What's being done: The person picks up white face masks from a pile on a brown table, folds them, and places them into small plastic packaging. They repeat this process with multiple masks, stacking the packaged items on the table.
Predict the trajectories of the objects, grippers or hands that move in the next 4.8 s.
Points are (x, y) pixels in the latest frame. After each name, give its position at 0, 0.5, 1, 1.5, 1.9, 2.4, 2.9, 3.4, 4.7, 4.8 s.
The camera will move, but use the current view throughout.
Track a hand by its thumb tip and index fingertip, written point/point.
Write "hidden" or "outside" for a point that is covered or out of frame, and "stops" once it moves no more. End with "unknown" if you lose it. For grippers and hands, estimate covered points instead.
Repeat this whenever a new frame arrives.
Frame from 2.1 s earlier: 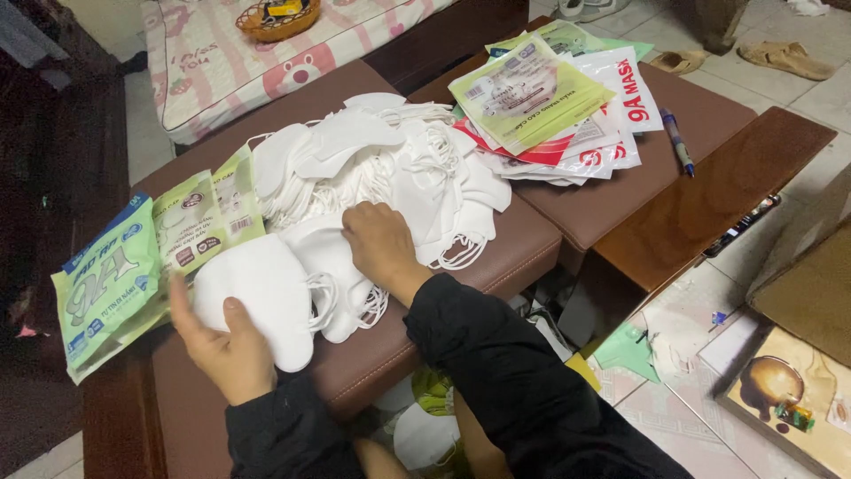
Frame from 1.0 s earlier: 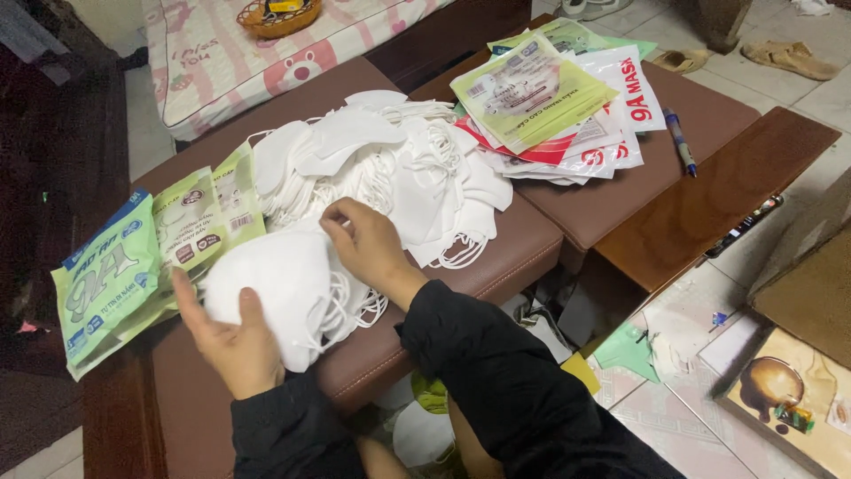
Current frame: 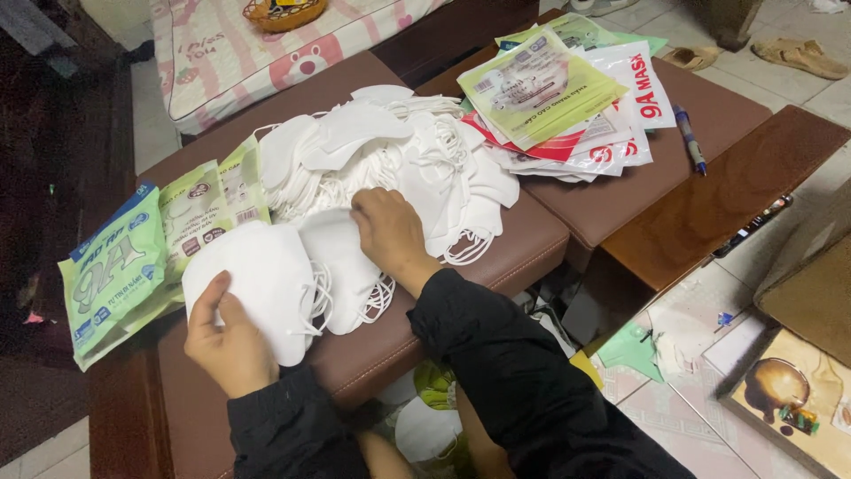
stack of white face masks: (255, 286) (257, 290) (259, 291) (252, 296) (246, 299) (312, 298) (272, 296) (258, 300) (267, 295) (261, 297)
white face mask: (339, 263) (303, 289) hidden hidden hidden hidden hidden hidden hidden hidden
white face mask: hidden hidden (339, 271) (345, 272) (341, 224) (325, 295) hidden hidden hidden hidden
white face mask: hidden hidden hidden hidden hidden hidden (351, 273) (338, 214) hidden hidden
white face mask: hidden hidden hidden hidden hidden hidden hidden (351, 290) (348, 274) (344, 269)
left hand: (225, 300)/(227, 277) (213, 284)/(245, 281) (229, 295)/(163, 282) (225, 306)/(222, 286) (219, 308)/(215, 289) (288, 274)/(282, 269) (235, 297)/(221, 281) (226, 301)/(223, 285) stops
right hand: (357, 211)/(359, 212) (328, 229)/(329, 225) (346, 238)/(344, 216) (359, 230)/(362, 227) (385, 183)/(385, 171) (334, 234)/(333, 223) (353, 243)/(349, 214) (383, 181)/(387, 177) (360, 241)/(358, 230) (363, 229)/(359, 221)

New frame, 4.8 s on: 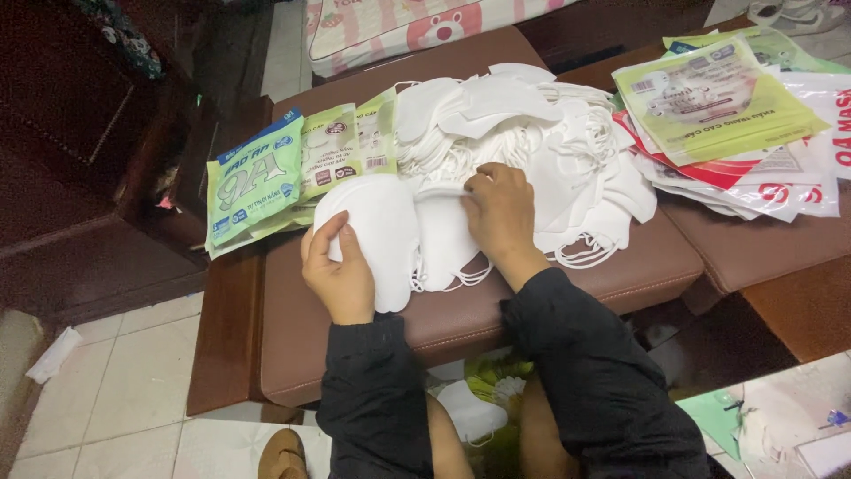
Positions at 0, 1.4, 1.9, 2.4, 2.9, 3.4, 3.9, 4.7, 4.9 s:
stack of white face masks: (370, 237) (386, 238) (375, 239) (369, 239) (415, 246) (380, 242) (427, 232) (417, 216) (378, 209)
white face mask: hidden (454, 232) (456, 214) (445, 224) hidden hidden hidden hidden hidden
white face mask: hidden hidden hidden hidden hidden (457, 172) (430, 222) hidden hidden
left hand: (343, 230)/(344, 216) (355, 227)/(336, 203) (347, 231)/(349, 215) (354, 221)/(358, 215) (381, 221)/(382, 221) (348, 223)/(347, 223) (420, 192)/(417, 187) (390, 201)/(384, 194) (342, 204)/(354, 196)
right hand: (471, 200)/(469, 191) (471, 213)/(476, 188) (492, 179)/(490, 170) (485, 176)/(490, 167) (467, 190)/(470, 174) (498, 158)/(498, 147) (463, 184)/(465, 171) (480, 173)/(484, 161) (460, 195)/(476, 169)

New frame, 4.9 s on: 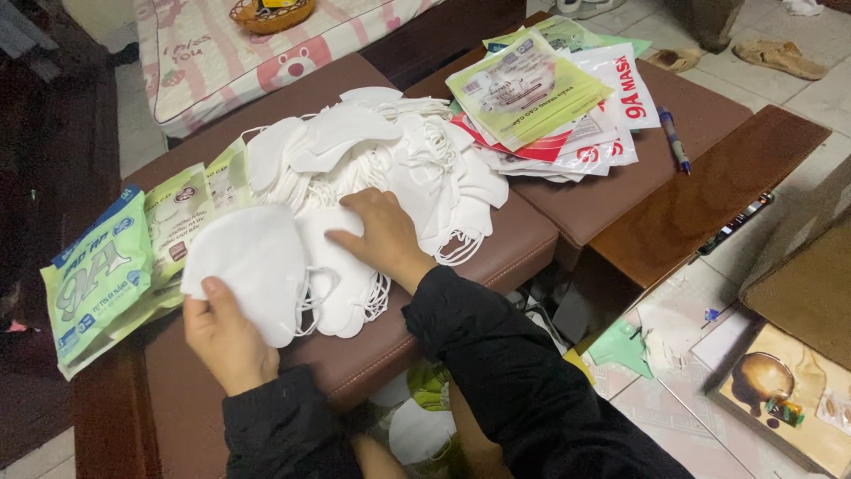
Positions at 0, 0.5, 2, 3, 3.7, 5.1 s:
stack of white face masks: (250, 270) (248, 277) (228, 289) (231, 289) (239, 291) (281, 293)
white face mask: (335, 266) (335, 266) (335, 266) (335, 256) (338, 245) (306, 269)
left hand: (205, 278)/(218, 264) (211, 292)/(176, 275) (194, 304)/(177, 293) (198, 301)/(189, 288) (210, 296)/(202, 283) (230, 286)/(247, 284)
right hand: (334, 232)/(344, 202) (346, 241)/(347, 211) (350, 239)/(353, 211) (368, 207)/(363, 199) (371, 189)/(372, 176) (343, 213)/(352, 206)

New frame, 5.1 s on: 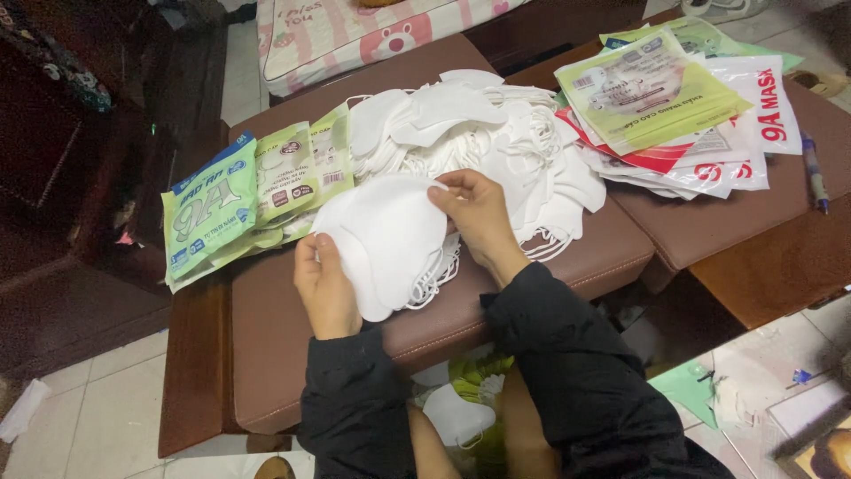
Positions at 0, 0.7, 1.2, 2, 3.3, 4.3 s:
stack of white face masks: (359, 255) (377, 239) (325, 240) (322, 239) (364, 258) (319, 245)
white face mask: hidden hidden (418, 248) (415, 247) (381, 254) hidden
left hand: (316, 240)/(330, 241) (366, 239)/(367, 223) (312, 243)/(302, 228) (308, 244)/(301, 229) (363, 238)/(362, 241) (312, 246)/(305, 229)
right hand: (429, 190)/(438, 184) (430, 178)/(433, 179) (442, 216)/(443, 200) (440, 216)/(442, 205) (410, 223)/(413, 209) (460, 167)/(461, 160)

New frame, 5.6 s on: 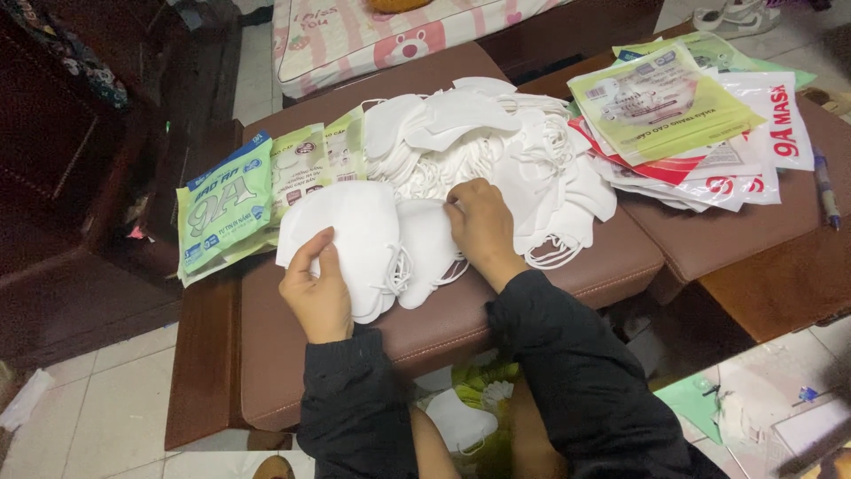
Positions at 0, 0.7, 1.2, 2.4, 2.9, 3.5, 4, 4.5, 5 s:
stack of white face masks: (343, 246) (347, 249) (366, 247) (381, 253) (366, 253) (410, 238) (410, 226) (353, 213) (362, 225)
white face mask: (425, 249) (421, 228) hidden hidden hidden hidden hidden hidden hidden
white face mask: hidden hidden hidden hidden (441, 215) (416, 228) hidden hidden hidden
left hand: (328, 248)/(330, 233) (332, 230)/(345, 229) (343, 244)/(304, 211) (353, 235)/(355, 235) (339, 235)/(340, 235) (410, 210)/(409, 207) (400, 211)/(400, 222) (326, 213)/(323, 204) (338, 232)/(341, 213)
right hand: (451, 208)/(451, 202) (464, 177)/(468, 171) (452, 216)/(458, 190) (442, 193)/(444, 189) (468, 181)/(474, 173) (451, 184)/(456, 180) (441, 186)/(447, 179) (434, 194)/(449, 166) (446, 201)/(449, 182)

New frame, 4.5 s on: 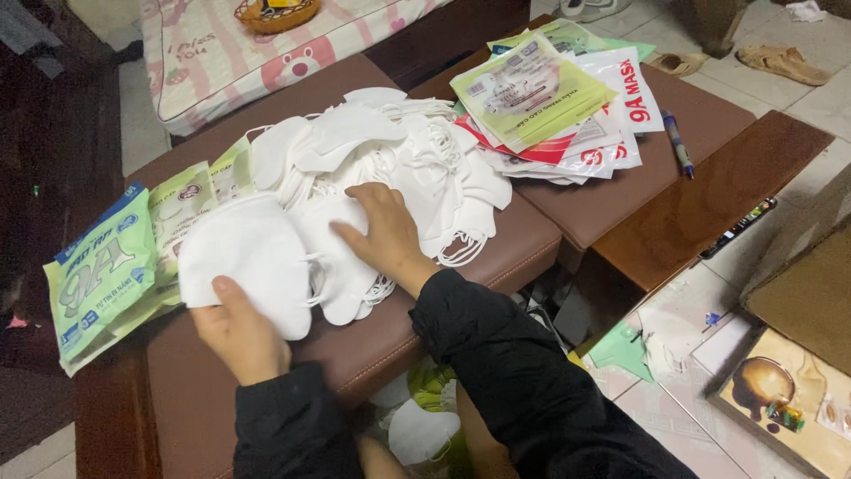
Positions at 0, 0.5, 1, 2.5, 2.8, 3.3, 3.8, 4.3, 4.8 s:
stack of white face masks: (250, 263) (264, 274) (245, 283) (274, 290) (316, 284) (284, 287) (250, 287) (248, 281) (273, 285)
white face mask: (339, 259) (339, 266) (348, 252) (340, 270) (326, 275) hidden hidden hidden hidden
white face mask: hidden hidden hidden hidden hidden (364, 263) (350, 266) (335, 267) hidden
left hand: (216, 272)/(213, 261) (237, 288)/(236, 267) (227, 299)/(219, 277) (249, 279)/(249, 264) (256, 275)/(253, 249) (259, 287)/(261, 267) (231, 294)/(224, 276) (231, 280)/(235, 269) (244, 289)/(183, 268)
right hand: (339, 224)/(349, 192) (355, 228)/(355, 207) (365, 196)/(368, 190) (355, 206)/(362, 198) (350, 208)/(360, 201) (359, 204)/(365, 201) (367, 235)/(370, 217) (338, 221)/(350, 208) (356, 224)/(359, 204)

